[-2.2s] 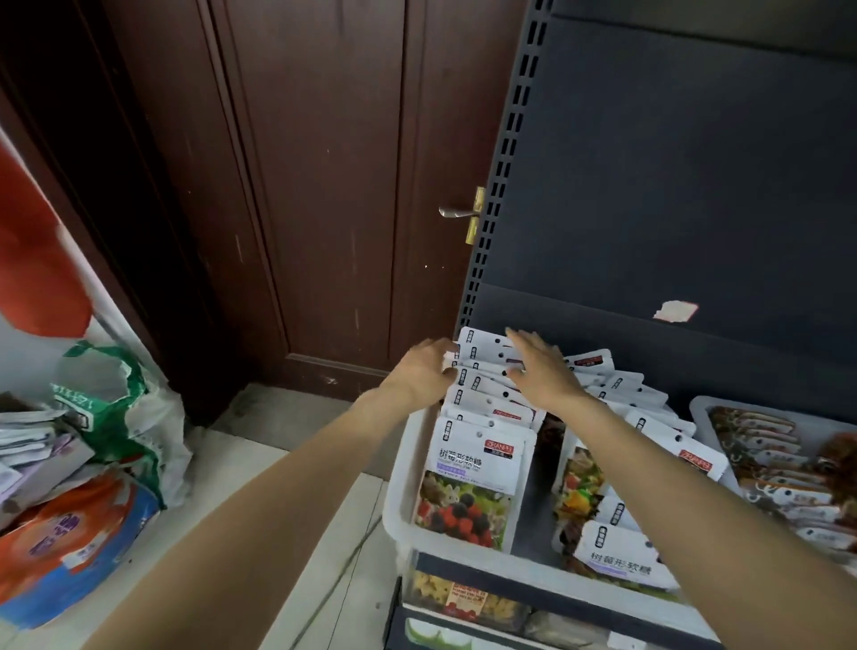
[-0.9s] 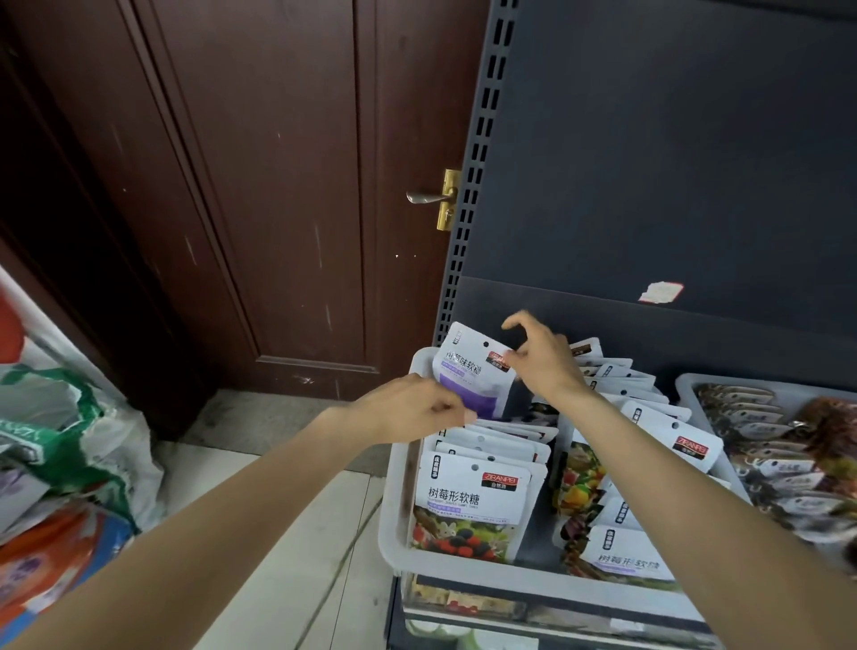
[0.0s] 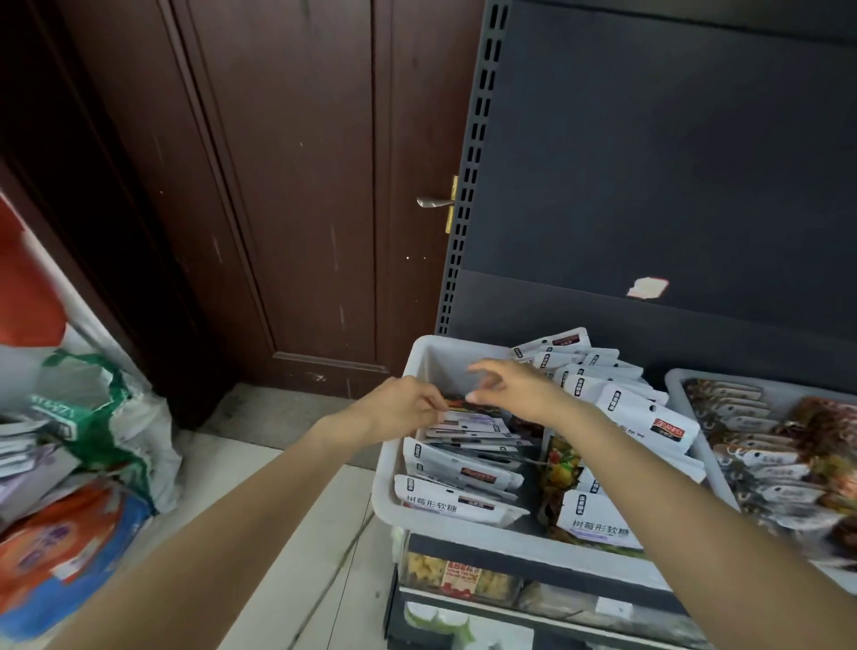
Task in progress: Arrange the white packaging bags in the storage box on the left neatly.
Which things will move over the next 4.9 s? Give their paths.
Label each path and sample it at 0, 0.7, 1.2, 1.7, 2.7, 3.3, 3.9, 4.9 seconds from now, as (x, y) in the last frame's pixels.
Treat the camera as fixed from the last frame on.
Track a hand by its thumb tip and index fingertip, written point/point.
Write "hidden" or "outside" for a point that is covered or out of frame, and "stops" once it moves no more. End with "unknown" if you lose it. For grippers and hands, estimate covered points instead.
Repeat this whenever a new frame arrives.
white and purple berry candy bag: (462, 414) (460, 420) (512, 381) (511, 384) (464, 397) (460, 397) (456, 378) hidden
white chocolate candy bag: hidden hidden (479, 430) (449, 385) (471, 348) (453, 347) (470, 333) (469, 356)
white raspberry gummy bag: hidden hidden hidden hidden hidden (494, 345) (504, 390) (469, 395)
left hand: (439, 416)/(446, 412) (430, 407)/(442, 403) (467, 446)/(466, 431) (427, 343)/(430, 343) (442, 346)/(450, 348) (427, 355)/(432, 350) (427, 343)/(436, 341) (451, 352)/(451, 353)
right hand: (464, 397)/(462, 366) (465, 419)/(466, 416) (527, 368)/(511, 338) (550, 374)/(514, 365) (481, 357)/(478, 315) (507, 347)/(520, 360) (508, 360)/(493, 344) (487, 365)/(488, 357)

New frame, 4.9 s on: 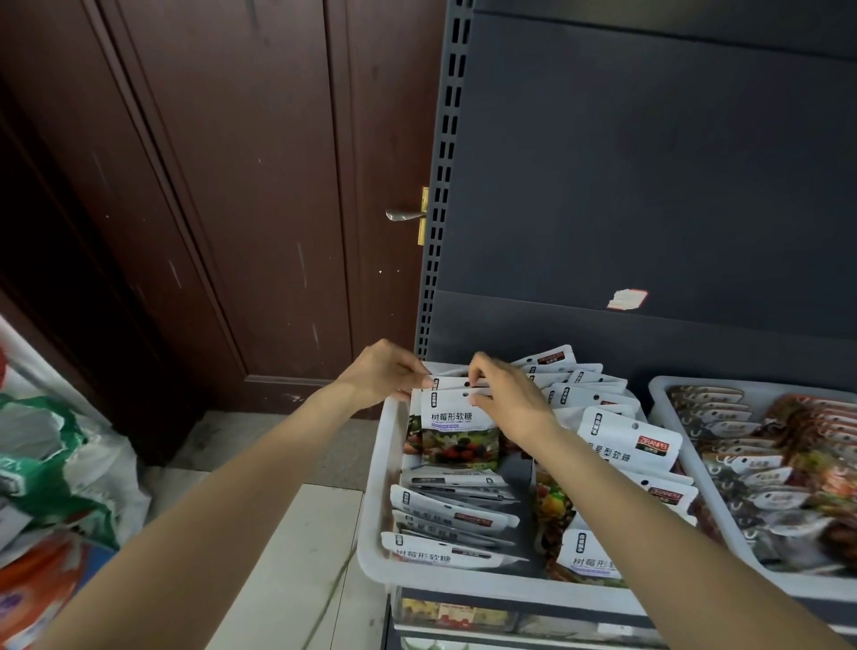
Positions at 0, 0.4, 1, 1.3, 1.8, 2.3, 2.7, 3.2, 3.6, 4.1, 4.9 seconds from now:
white chocolate candy bag: (453, 382) (442, 373) (448, 346) (448, 350) (448, 350) (448, 350) (448, 350) (448, 350) hidden hidden hidden
white raspberry gummy bag: (455, 426) (462, 428) (444, 405) (452, 405) (454, 369) stops
white chocolate candy bag: hidden hidden hidden (459, 478) (447, 439) (450, 385) stops
white star gummy bag: hidden hidden hidden hidden hidden (458, 449) (440, 443) (440, 450) (435, 440) (430, 429) (430, 446)
white and brown coconut candy bag: hidden hidden hidden hidden hidden hidden hidden (457, 483) (445, 446) (517, 452) (486, 456)
left hand: (433, 381)/(433, 383) (409, 351)/(417, 349) (444, 398)/(446, 367) (454, 482)/(458, 461) (434, 390)/(437, 369) (425, 439)/(422, 451) (409, 392)/(420, 394) (413, 411)/(422, 413) (408, 397)/(418, 391) (401, 380)/(401, 382) (438, 419)/(445, 400)
right hand: (473, 392)/(473, 385) (476, 397)/(470, 395) (481, 385)/(466, 348) (488, 402)/(476, 368) (482, 404)/(473, 392) (477, 446)/(465, 423) (470, 484)/(468, 399) (480, 472)/(470, 438) (487, 410)/(487, 414) (550, 415)/(554, 426) (515, 422)/(497, 396)

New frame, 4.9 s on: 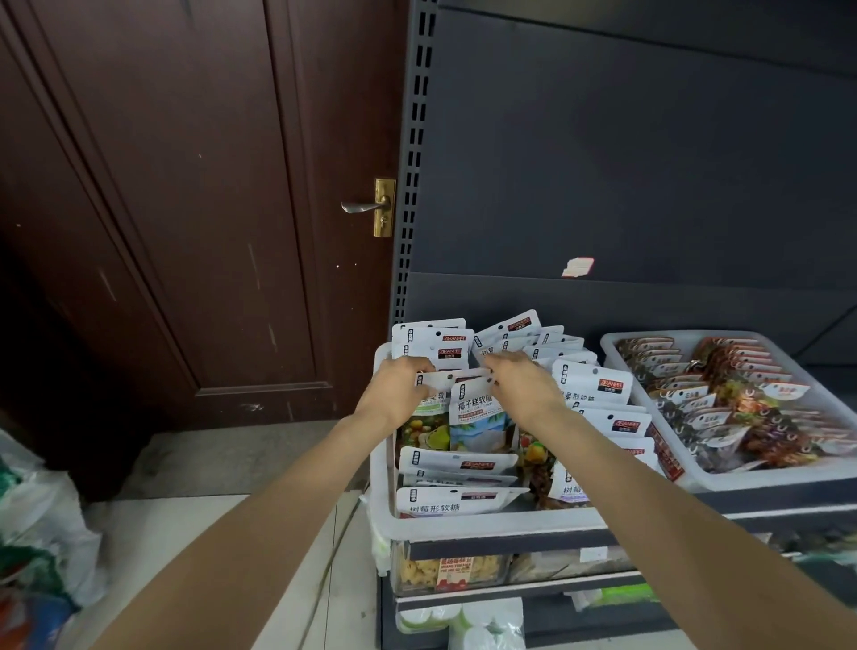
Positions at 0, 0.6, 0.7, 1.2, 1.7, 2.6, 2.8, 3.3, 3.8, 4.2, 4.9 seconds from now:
white star gummy bag: (426, 413) (438, 378) (438, 378) (438, 378) hidden hidden hidden hidden hidden hidden hidden
white and brown coconut candy bag: (477, 414) (453, 411) (447, 405) hidden hidden hidden hidden hidden hidden hidden hidden
white fruit gummy bag: hidden (457, 460) (448, 450) (453, 398) (458, 416) (455, 406) (458, 403) hidden hidden hidden hidden
white star gummy bag: hidden hidden hidden (453, 437) (448, 455) (449, 440) (449, 433) (458, 416) (454, 394) (454, 394) (429, 417)
white and green star gummy bag: hidden hidden hidden hidden (464, 473) (464, 473) (464, 473) (472, 441) (471, 439) (476, 450) (481, 451)
left hand: (430, 387)/(433, 370) (439, 446)/(443, 436) (428, 432)/(435, 430) (422, 394)/(418, 382) (432, 448)/(439, 445) (419, 426)/(432, 409) (437, 423)/(439, 406) (419, 418)/(424, 426) (450, 452)/(433, 462) (442, 465)/(431, 468) (423, 449)/(411, 397)
right hand: (500, 380)/(481, 360) (470, 375)/(471, 375) (471, 382)/(471, 387) (486, 397)/(485, 396) (496, 386)/(493, 389) (486, 421)/(482, 395) (488, 408)/(484, 399) (482, 464)/(474, 414) (500, 397)/(487, 395) (491, 394)/(493, 398) (476, 413)/(471, 400)

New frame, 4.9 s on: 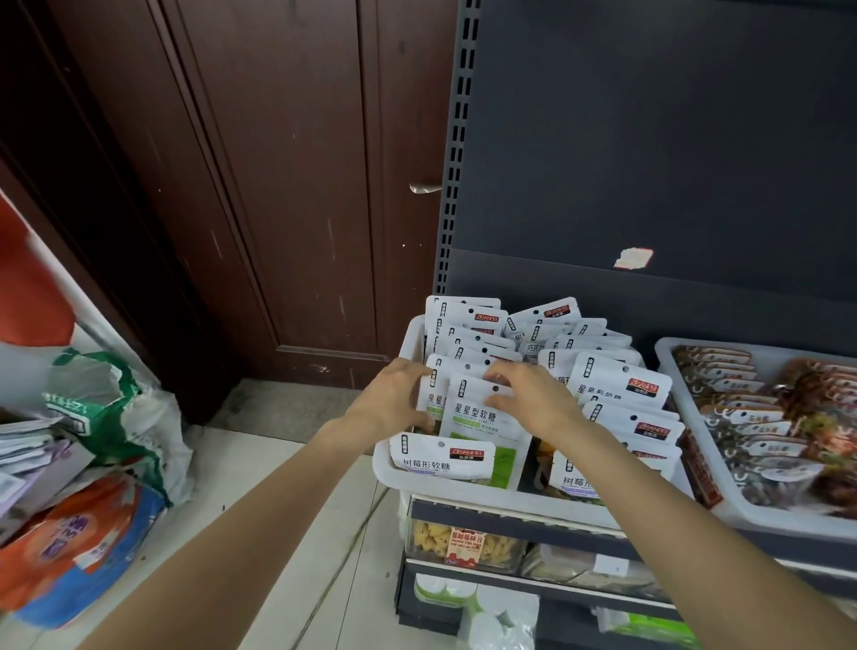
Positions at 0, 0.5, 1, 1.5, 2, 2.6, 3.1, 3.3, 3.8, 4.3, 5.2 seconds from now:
white star gummy bag: (439, 389) (451, 393) (465, 398) (452, 397) (443, 396) (435, 392) (424, 398) (426, 407) (429, 397) hidden hidden
white and green star gummy bag: (482, 429) (488, 381) (437, 353) (457, 395) (489, 407) (481, 393) (463, 402) (463, 416) (446, 410) (472, 402) (522, 385)
left hand: (430, 418)/(429, 369) (465, 397)/(461, 366) (427, 345)/(436, 353) (435, 376)/(434, 357) (440, 391)/(449, 352) (424, 354)/(431, 352) (422, 366)/(426, 352) (430, 395)/(423, 342) (449, 349)/(440, 329) (505, 399)/(507, 348) (474, 358)/(475, 355)
right hand: (486, 393)/(485, 381) (537, 354)/(531, 359) (492, 366)/(502, 319) (500, 371)/(496, 361) (476, 397)/(491, 324) (465, 377)/(475, 361) (468, 376)/(475, 344) (461, 417)/(481, 348) (446, 408)/(489, 333) (604, 378)/(607, 338) (515, 362)/(522, 365)

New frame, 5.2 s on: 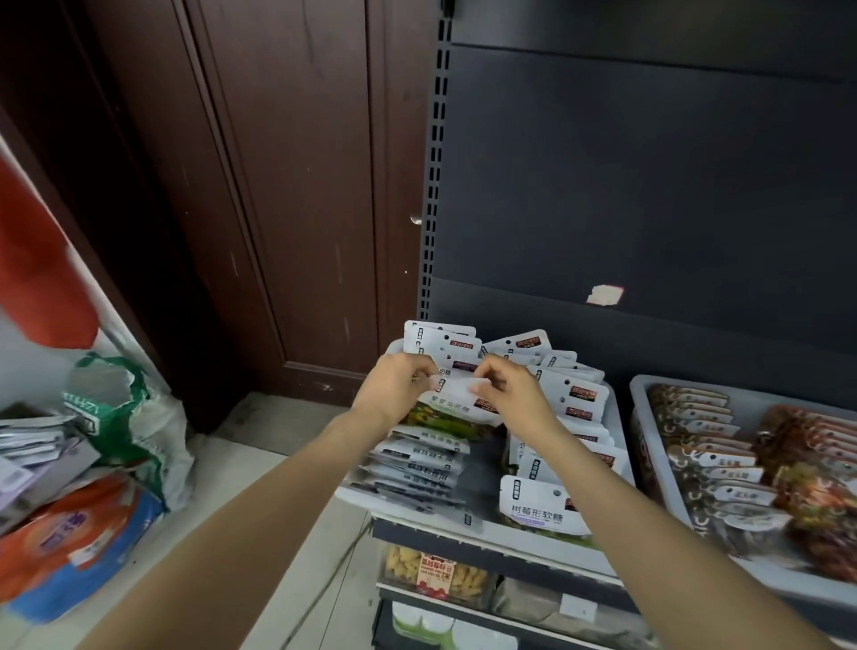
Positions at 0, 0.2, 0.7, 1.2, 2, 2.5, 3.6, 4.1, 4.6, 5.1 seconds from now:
white and green star gummy bag: (455, 403) (434, 400) (434, 394) (424, 412) stops
white and purple berry candy bag: hidden hidden hidden (502, 339) (502, 339) (502, 339) (483, 338) (509, 331) (455, 341) (455, 340)
left hand: (434, 379)/(436, 376) (389, 375)/(415, 373) (433, 395)/(440, 336) (413, 372)/(441, 329) (434, 387)/(441, 324) (435, 395)/(444, 361) (457, 375)/(441, 322) (409, 359)/(429, 351) (441, 378)/(426, 377) (437, 359)/(445, 335)
right hand: (471, 385)/(474, 388) (459, 384)/(463, 392) (457, 370)/(458, 361) (516, 350)/(517, 360) (472, 359)/(468, 352) (516, 342)/(516, 318) (505, 323)/(498, 324) (549, 318)/(544, 320) (480, 333)/(482, 337) (482, 330)/(475, 302)

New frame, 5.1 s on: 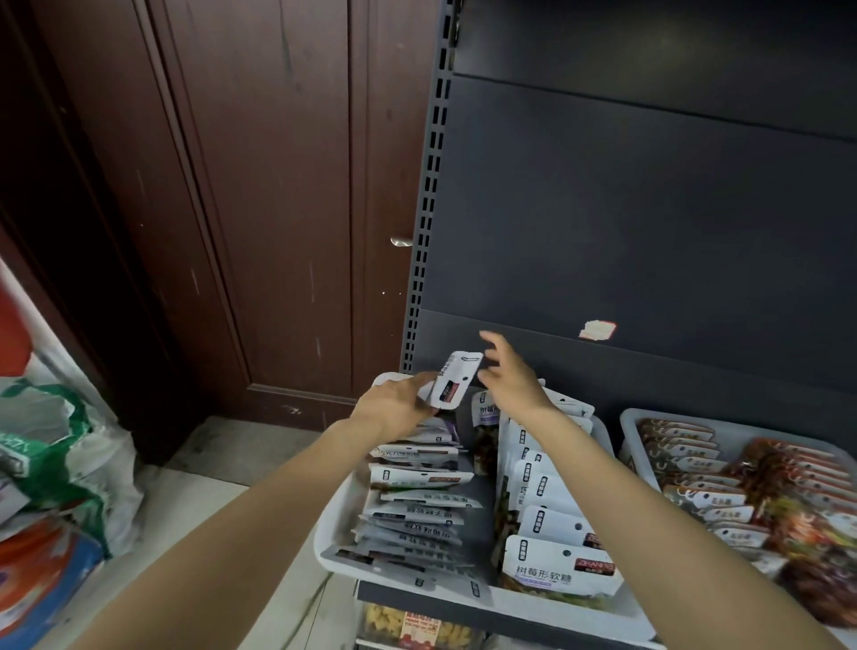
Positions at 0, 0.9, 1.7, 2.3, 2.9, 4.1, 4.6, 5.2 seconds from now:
white and green star gummy bag: (419, 477) (419, 477) (419, 477) (419, 477) (419, 477) (418, 507) hidden hidden
white raspberry gummy bag: (411, 574) (411, 574) (411, 574) (411, 574) (411, 574) (407, 571) (394, 519) (399, 533)
white and purple berry candy bag: (454, 382) (447, 383) (435, 375) stops
left hand: (434, 401)/(440, 374) (391, 422)/(417, 422) (387, 399)/(385, 364) (401, 454)/(401, 420) (378, 446)/(375, 409) (381, 578)/(384, 482) (361, 483)/(366, 452) (386, 459)/(383, 417)
right hand: (483, 371)/(473, 340) (470, 359)/(472, 363) (464, 371)/(470, 373) (444, 440)/(444, 410) (441, 462)/(461, 417) (438, 539)/(455, 478) (443, 499)/(458, 463) (415, 523)/(455, 452)

